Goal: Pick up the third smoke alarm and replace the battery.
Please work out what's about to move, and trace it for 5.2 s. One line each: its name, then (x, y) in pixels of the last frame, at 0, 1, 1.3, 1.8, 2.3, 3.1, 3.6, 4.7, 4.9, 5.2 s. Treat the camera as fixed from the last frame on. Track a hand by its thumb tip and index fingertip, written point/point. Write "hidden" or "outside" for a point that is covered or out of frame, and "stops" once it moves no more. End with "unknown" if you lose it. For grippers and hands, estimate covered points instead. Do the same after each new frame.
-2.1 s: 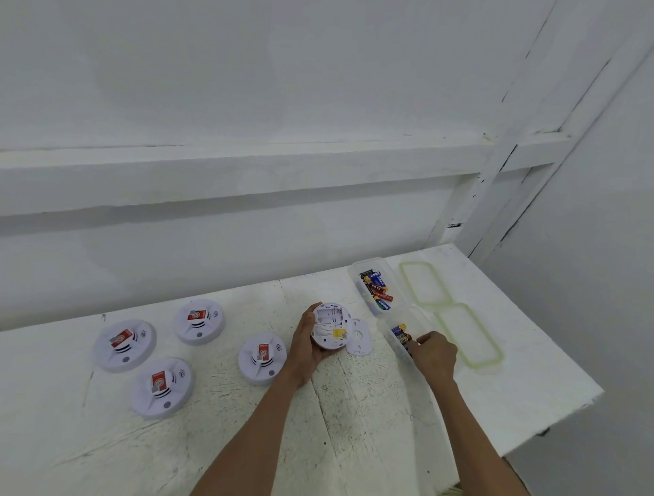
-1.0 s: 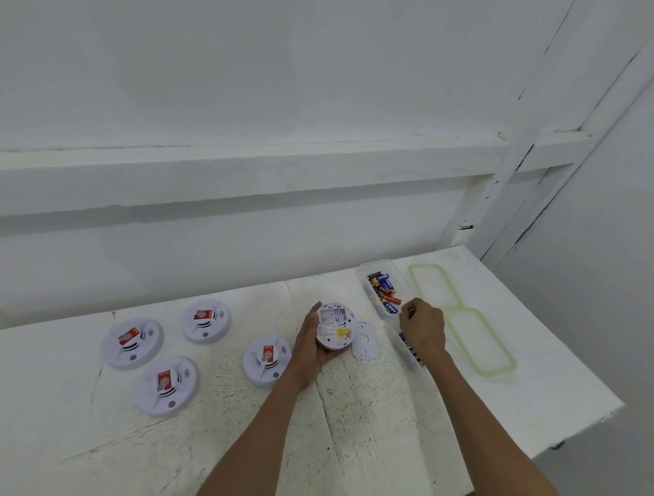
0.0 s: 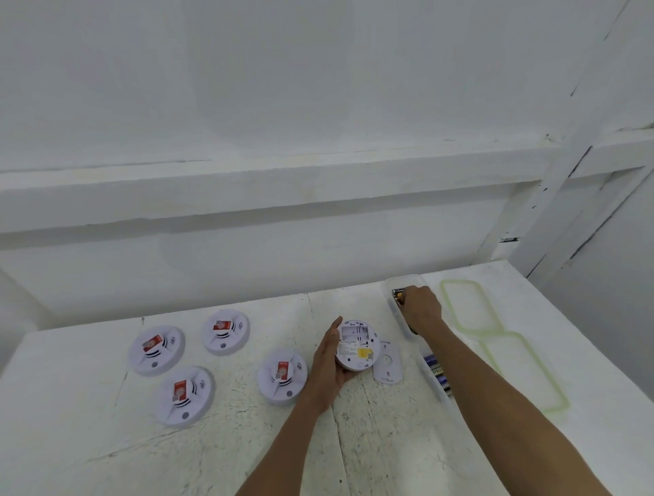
black battery: hidden (411, 291) (370, 307) (355, 327) (352, 334) stops
blue and yellow battery: hidden hidden hidden hidden hidden hidden hidden (410, 285) (406, 283) (382, 295)
left hand: (334, 334)/(342, 323) (334, 333)/(344, 323) (341, 334)/(348, 324) (345, 338)/(348, 327) (341, 337)/(347, 327) (341, 337)/(344, 324) (347, 338)/(348, 325) stops
right hand: (412, 304)/(412, 305) (409, 301)/(411, 287) (365, 315)/(360, 298) (349, 328)/(357, 323) (358, 327)/(363, 325) (348, 343)/(354, 340) (399, 301)/(398, 292) (414, 299)/(409, 283) (405, 288)/(401, 279) (378, 301)/(377, 290)

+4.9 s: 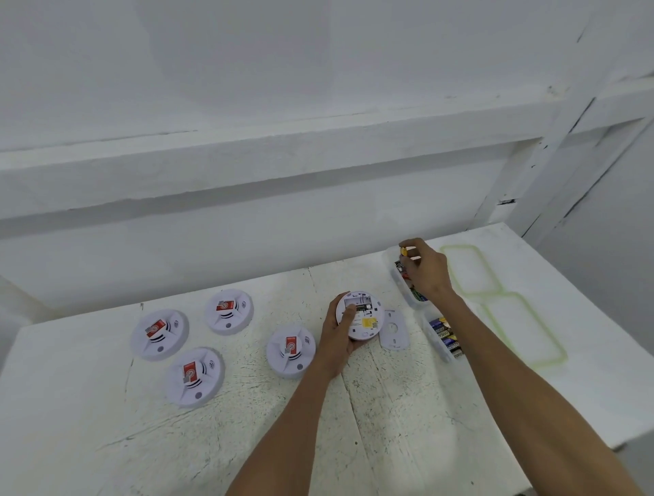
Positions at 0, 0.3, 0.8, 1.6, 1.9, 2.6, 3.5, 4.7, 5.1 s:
white smoke alarm back plate: (393, 329) (393, 329) (393, 329) hidden hidden (389, 332) (357, 314) stops
blue and yellow battery: (408, 252) (386, 265) (374, 280) (355, 302) (352, 298) (351, 297) hidden hidden hidden
left hand: (352, 308)/(352, 296) (353, 307)/(353, 296) (343, 301)/(356, 300) (343, 302)/(352, 301) (342, 302)/(343, 295) (336, 305)/(341, 295) (336, 301)/(349, 296) (340, 306)/(339, 297) (340, 306)/(339, 298)
right hand: (407, 256)/(403, 248) (381, 271)/(380, 261) (354, 303)/(349, 298) (352, 297)/(352, 290) (382, 309)/(377, 294) (373, 333)/(396, 320) (345, 321)/(361, 287) (354, 334)/(374, 310) (357, 337)/(374, 313)

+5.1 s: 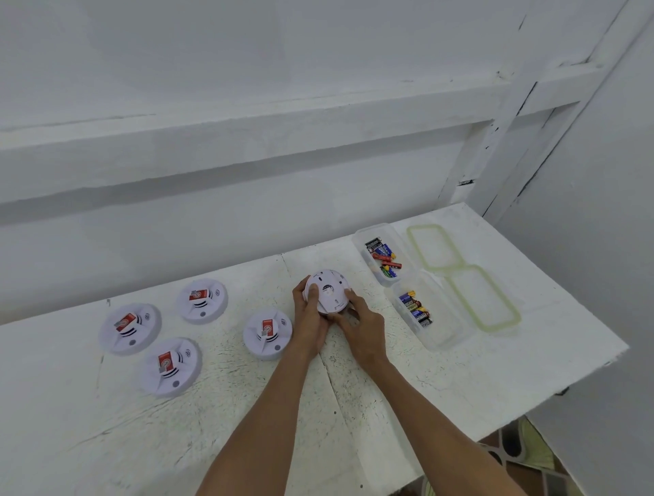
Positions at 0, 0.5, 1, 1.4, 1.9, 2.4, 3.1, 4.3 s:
white round smoke alarm: (327, 291) (328, 292) (329, 292) (329, 293) (322, 297) (321, 298) (320, 295) (351, 288)
left hand: (314, 287)/(313, 280) (316, 285)/(312, 279) (315, 290)/(313, 284) (314, 288)/(319, 283) (307, 286)/(325, 282) (306, 285)/(322, 282) (305, 283)/(325, 283) (348, 302)/(333, 282)
right hand: (332, 315)/(347, 292) (330, 315)/(349, 296) (324, 315)/(348, 294) (324, 311)/(348, 292) (320, 310)/(341, 291) (310, 306)/(333, 289) (309, 301)/(333, 286) (364, 284)/(363, 285)

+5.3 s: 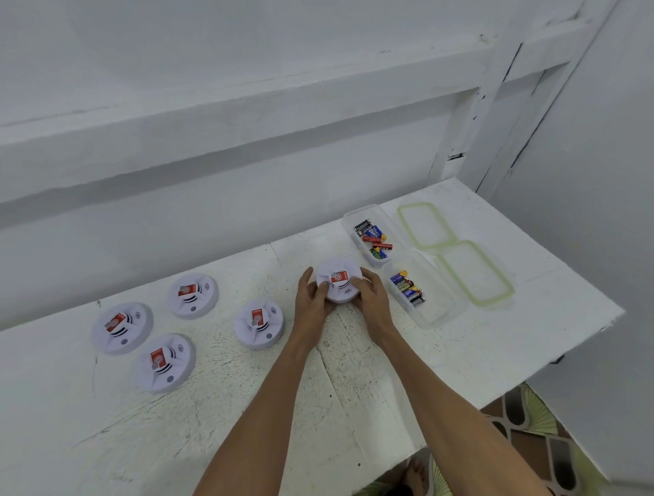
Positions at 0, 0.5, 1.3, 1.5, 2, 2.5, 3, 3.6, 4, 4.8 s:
left hand: (327, 284)/(318, 272) (344, 297)/(326, 267) (343, 298)/(326, 266) (344, 298)/(327, 267) (344, 298)/(327, 267) (324, 287)/(328, 270) stops

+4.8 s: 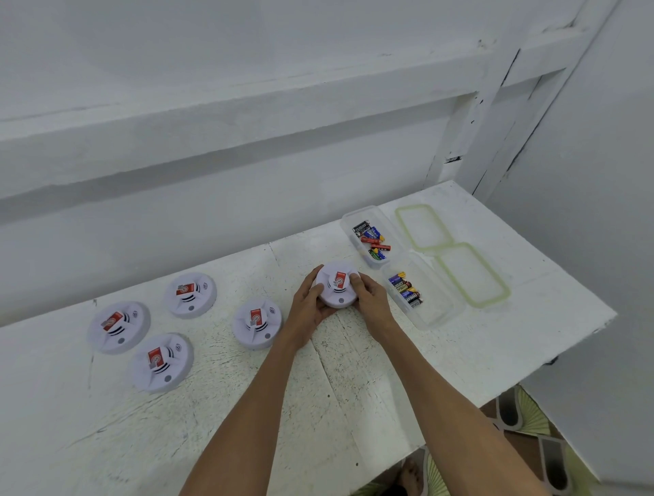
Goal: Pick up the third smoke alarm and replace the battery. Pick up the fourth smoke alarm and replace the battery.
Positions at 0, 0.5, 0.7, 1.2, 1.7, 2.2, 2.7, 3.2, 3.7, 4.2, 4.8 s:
white round smoke alarm: (337, 284) (337, 284) (337, 284) (337, 283) (294, 250) (247, 266) (251, 272) stops
white round smoke alarm: (160, 362) (160, 362) (160, 362) (160, 362) (160, 362) (160, 362) (160, 362) (160, 362) (153, 365) (158, 357) (206, 287)
left hand: (323, 286)/(325, 270) (322, 286)/(324, 270) (322, 288)/(325, 271) (324, 287)/(325, 273) (300, 264)/(290, 244) (261, 289)/(245, 270) (261, 283)/(251, 286) (202, 305)/(207, 289) (172, 375)/(150, 343) (179, 379)/(153, 344) (219, 300)/(194, 273)
right hand: (351, 275)/(344, 273) (351, 275)/(344, 273) (350, 275)/(344, 273) (350, 271)/(348, 274) (308, 243)/(315, 243) (262, 271)/(265, 273) (266, 278)/(270, 284) (210, 288)/(199, 283) (172, 347)/(170, 333) (182, 370)/(171, 327) (223, 297)/(226, 268)

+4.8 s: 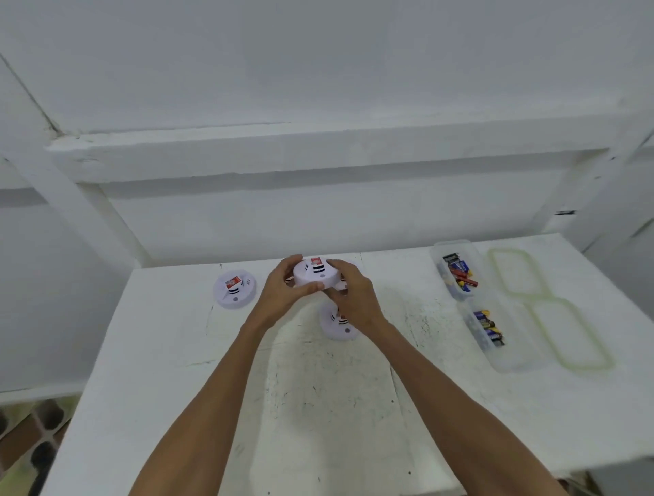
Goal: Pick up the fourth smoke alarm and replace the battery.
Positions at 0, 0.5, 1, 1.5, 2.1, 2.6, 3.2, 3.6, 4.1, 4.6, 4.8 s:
white round smoke alarm: (316, 272) (392, 272) (428, 295) (414, 303) (408, 309) stops
white smoke alarm back plate: hidden hidden (428, 295) (416, 300) (411, 305) (414, 307) (416, 305) (440, 313) (443, 308) (457, 332) (457, 332)
left hand: (321, 285)/(304, 260) (389, 281)/(379, 259) (414, 291)/(409, 288) (397, 301)/(403, 294) (393, 304)/(403, 303) (398, 303)/(404, 298) stops
right hand: (324, 285)/(330, 262) (396, 284)/(406, 268) (439, 299)/(445, 295) (408, 309)/(426, 295) (399, 306)/(425, 302) (403, 314)/(425, 308) (401, 311)/(425, 307) (434, 316)/(450, 315) (436, 312)/(443, 311) (411, 299)/(417, 309) (418, 293)/(415, 311)

